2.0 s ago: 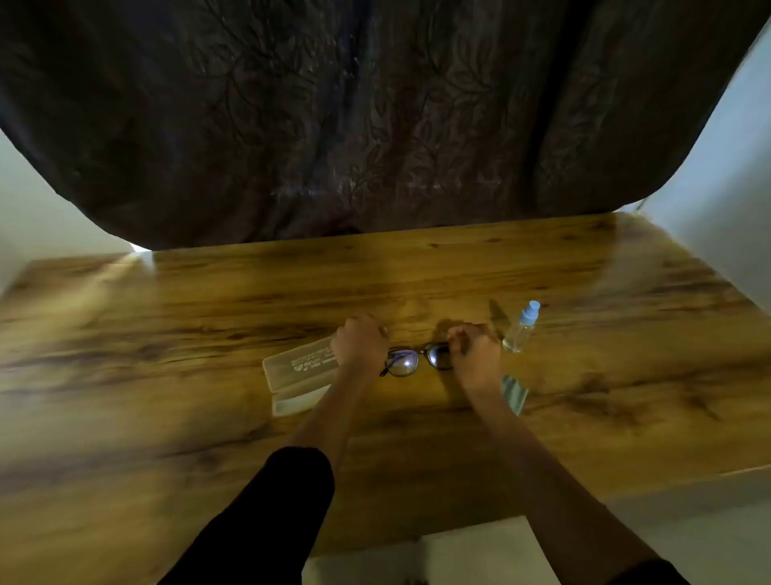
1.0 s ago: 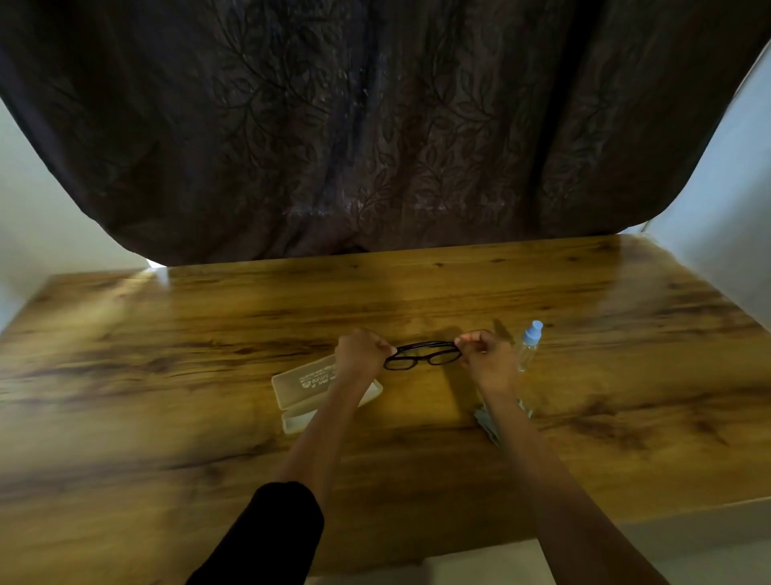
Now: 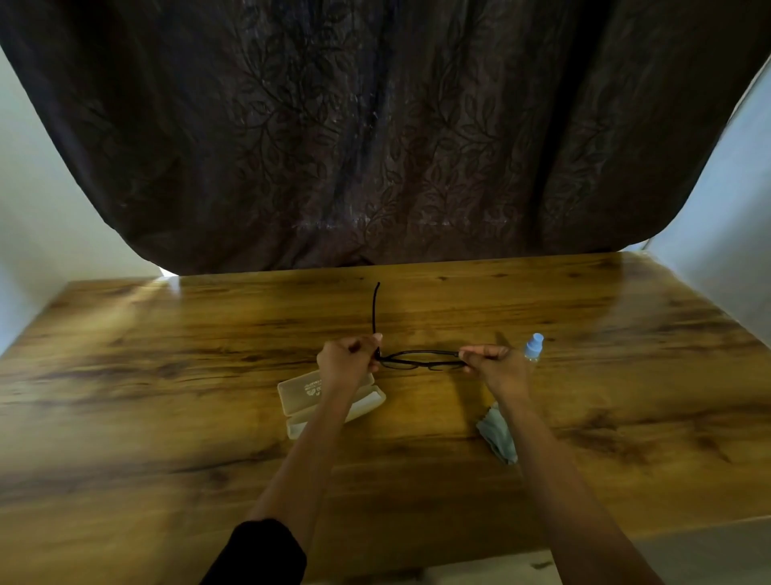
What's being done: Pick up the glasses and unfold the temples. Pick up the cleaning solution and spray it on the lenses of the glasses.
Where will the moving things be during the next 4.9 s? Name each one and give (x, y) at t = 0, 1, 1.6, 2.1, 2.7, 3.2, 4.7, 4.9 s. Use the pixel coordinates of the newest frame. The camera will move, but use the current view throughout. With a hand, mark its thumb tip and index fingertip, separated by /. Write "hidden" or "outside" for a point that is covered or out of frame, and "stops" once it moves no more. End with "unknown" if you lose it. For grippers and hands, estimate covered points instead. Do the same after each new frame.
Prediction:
black-framed eyeglasses: (420, 361) (420, 361) (431, 361) (431, 321) (450, 311) (459, 309) (439, 300) (434, 302)
small clear spray bottle with blue top: (531, 353) (531, 353) (531, 353) (531, 356) (531, 358) (533, 357) (493, 347) (478, 351)
left hand: (376, 332)/(377, 343) (371, 335)/(363, 328) (387, 374)/(392, 367) (390, 336)/(391, 338) (412, 323)/(413, 320) (419, 322)/(420, 326) (402, 314)/(405, 315) (394, 318)/(397, 319)
right hand: (459, 353)/(458, 350) (460, 332)/(467, 339) (469, 329)/(473, 333) (484, 312)/(478, 312) (532, 344)/(541, 321) (536, 343)/(538, 323) (490, 322)/(478, 298) (469, 326)/(455, 304)

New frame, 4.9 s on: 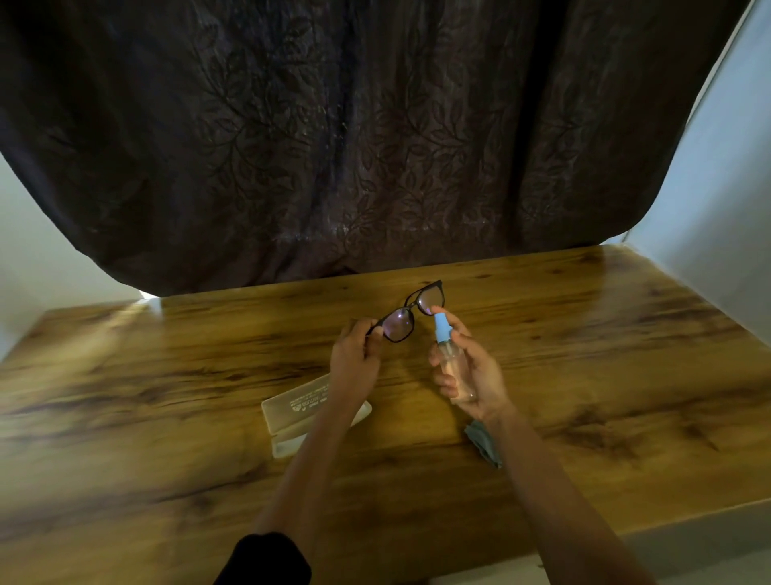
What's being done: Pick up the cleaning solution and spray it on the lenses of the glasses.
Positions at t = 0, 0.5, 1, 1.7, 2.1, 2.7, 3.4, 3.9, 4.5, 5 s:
black-framed eyeglasses: (413, 309) (400, 310) (404, 308) (394, 319) (400, 316) (402, 318) (401, 319) (398, 317) (400, 314) (405, 318)
small clear spray bottle with blue top: (452, 358) (418, 347) (408, 342) (412, 337) (438, 323) (448, 329) (442, 330) (442, 329) (472, 340) (480, 355)
left hand: (374, 328)/(378, 328) (363, 330)/(368, 333) (361, 329)/(366, 330) (361, 331)/(368, 332) (355, 329)/(366, 335) (356, 332)/(367, 339) (354, 332)/(365, 341) (352, 331)/(363, 339) (359, 329)/(367, 337) (365, 331)/(372, 339)
right hand: (447, 332)/(433, 310) (406, 341)/(412, 298) (399, 352)/(393, 303) (404, 347)/(399, 302) (422, 323)/(438, 280) (436, 333)/(447, 287) (433, 335)/(438, 293) (430, 335)/(438, 294) (468, 338)/(484, 319) (480, 357)/(493, 336)

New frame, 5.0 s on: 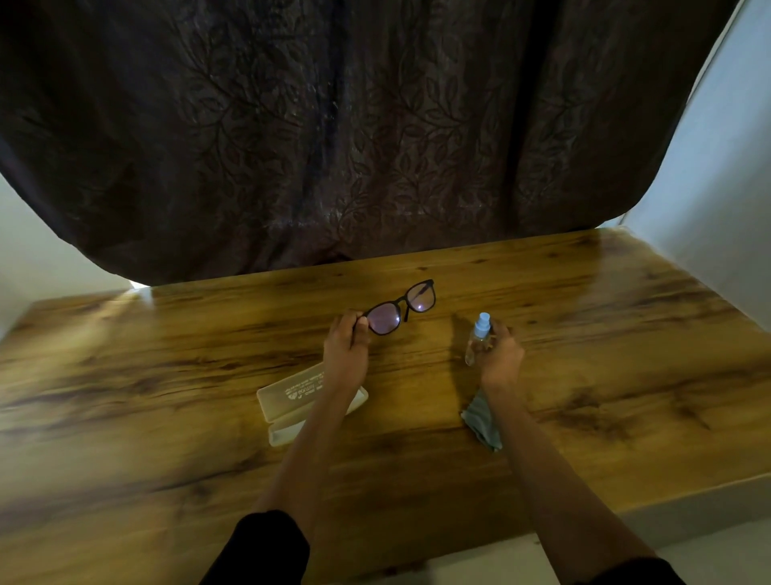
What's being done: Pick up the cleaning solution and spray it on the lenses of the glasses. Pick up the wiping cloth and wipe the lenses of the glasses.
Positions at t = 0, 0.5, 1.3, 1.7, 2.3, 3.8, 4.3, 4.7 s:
black-framed eyeglasses: (401, 304) (403, 305) (411, 324) (408, 320) (393, 295) (390, 286) (390, 299) (389, 309)
grey-green wiping cloth: (482, 421) (482, 421) (482, 437) (474, 441) (370, 329) (339, 313) (327, 340) (333, 340)
left hand: (360, 318)/(368, 326) (362, 321)/(369, 328) (370, 336)/(374, 344) (364, 333)/(372, 338) (350, 310)/(360, 321) (346, 303)/(358, 306) (351, 315)/(363, 321) (354, 319)/(366, 323)
right hand: (477, 343)/(490, 321) (479, 354)/(497, 333) (475, 422)/(480, 397) (479, 404)/(473, 389) (408, 297)/(407, 281) (380, 306)/(379, 297) (389, 310)/(388, 300) (392, 309)/(391, 301)

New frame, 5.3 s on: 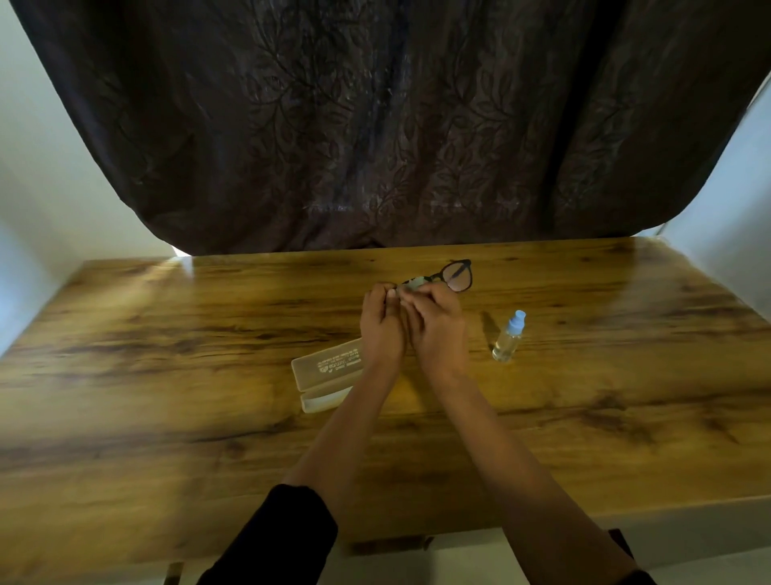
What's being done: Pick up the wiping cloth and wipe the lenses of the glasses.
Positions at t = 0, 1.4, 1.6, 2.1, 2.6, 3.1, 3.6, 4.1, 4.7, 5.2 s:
black-framed eyeglasses: (436, 277) (430, 282) (445, 273) (443, 274) (438, 273) (422, 285) (427, 289) stops
grey-green wiping cloth: (416, 283) (439, 274) (420, 275) (418, 279) (429, 275) (468, 273) (452, 275) (449, 277) (477, 278) (470, 272)
left hand: (393, 291)/(405, 298) (392, 290)/(406, 297) (394, 288)/(408, 296) (392, 289)/(407, 296) (390, 287)/(404, 294) (372, 284)/(385, 293) (382, 291)/(394, 302) (383, 290)/(398, 298) (381, 290)/(393, 300) (378, 290)/(392, 297)
right hand: (403, 297)/(402, 294) (430, 285)/(430, 279) (409, 289)/(408, 284) (409, 292)/(406, 287) (421, 288)/(420, 282) (459, 284)/(462, 272) (442, 290)/(442, 280) (439, 294)/(438, 282) (479, 284)/(474, 272) (463, 283)/(460, 270)

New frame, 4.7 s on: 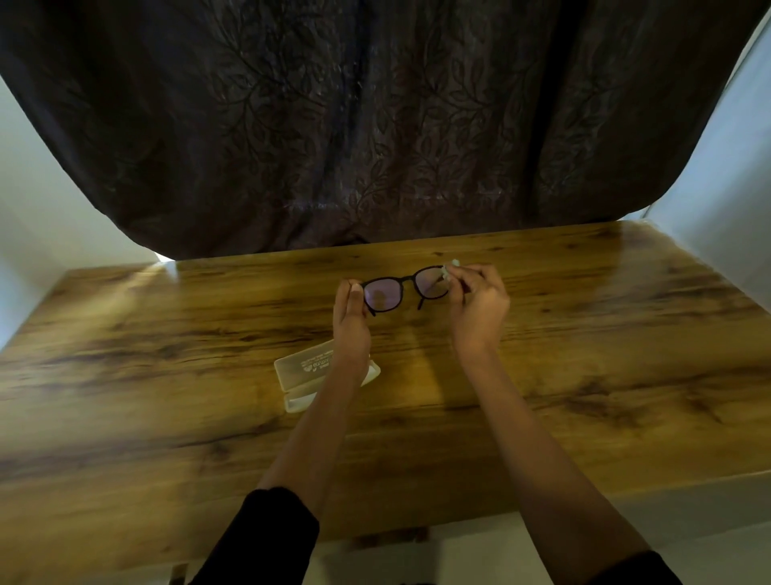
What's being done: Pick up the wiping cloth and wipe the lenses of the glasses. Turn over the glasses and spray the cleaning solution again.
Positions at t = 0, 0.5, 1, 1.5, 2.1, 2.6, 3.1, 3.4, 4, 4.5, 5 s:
black-framed eyeglasses: (407, 283) (403, 284) (398, 280) (395, 280) (396, 282) (397, 282) (371, 272) (369, 272) (365, 273) (356, 280) (381, 274)
grey-green wiping cloth: (449, 270) (440, 264) (426, 273) (403, 278) (433, 265) (428, 265) (442, 290) (441, 338) (446, 366) stops
left hand: (357, 286)/(368, 296) (353, 287)/(367, 293) (347, 284)/(363, 284) (347, 284)/(357, 296) (347, 286)/(359, 292) (348, 283)/(358, 295) (321, 278)/(337, 279) (319, 282)/(331, 290) (318, 282)/(330, 283) (316, 289)/(332, 285) (366, 272)/(366, 254)
right hand: (454, 276)/(450, 264) (438, 276)/(435, 263) (422, 286)/(421, 277) (404, 290)/(403, 282) (435, 275)/(434, 266) (426, 277)/(424, 266) (452, 277)/(448, 266) (446, 337)/(443, 329) (441, 295)/(450, 266) (439, 267)/(440, 258) (427, 261)/(425, 253)

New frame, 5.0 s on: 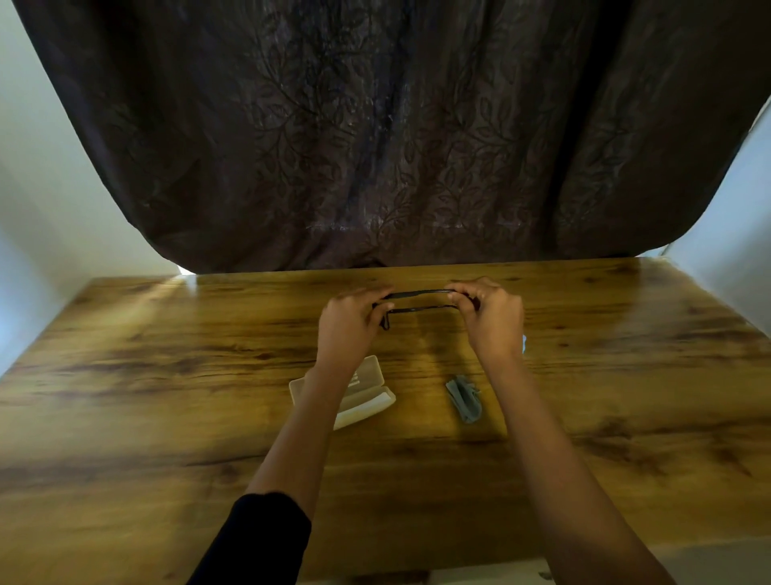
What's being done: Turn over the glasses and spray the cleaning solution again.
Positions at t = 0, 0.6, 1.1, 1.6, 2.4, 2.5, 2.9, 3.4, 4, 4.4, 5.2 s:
black-framed eyeglasses: (404, 302) (398, 309) (416, 311) (413, 315) (422, 306) (423, 303) (426, 306) (435, 305) (424, 307) stops
small clear spray bottle with blue top: (524, 344) (524, 344) (524, 344) (524, 344) (519, 338) (519, 329) (463, 320) (444, 330) (479, 321) (475, 321) (483, 322)
left hand: (389, 299)/(390, 281) (359, 290)/(360, 286) (367, 301)/(371, 295) (368, 313)/(371, 306) (377, 308)/(380, 303) (379, 306)/(382, 301) stops
right hand: (451, 291)/(449, 283) (472, 279)/(482, 262) (470, 290)/(472, 278) (516, 302)/(531, 291) (498, 338)/(508, 329) (497, 329)/(514, 307) (434, 326)/(444, 283) (427, 339)/(428, 296) (463, 326)/(474, 285) stops

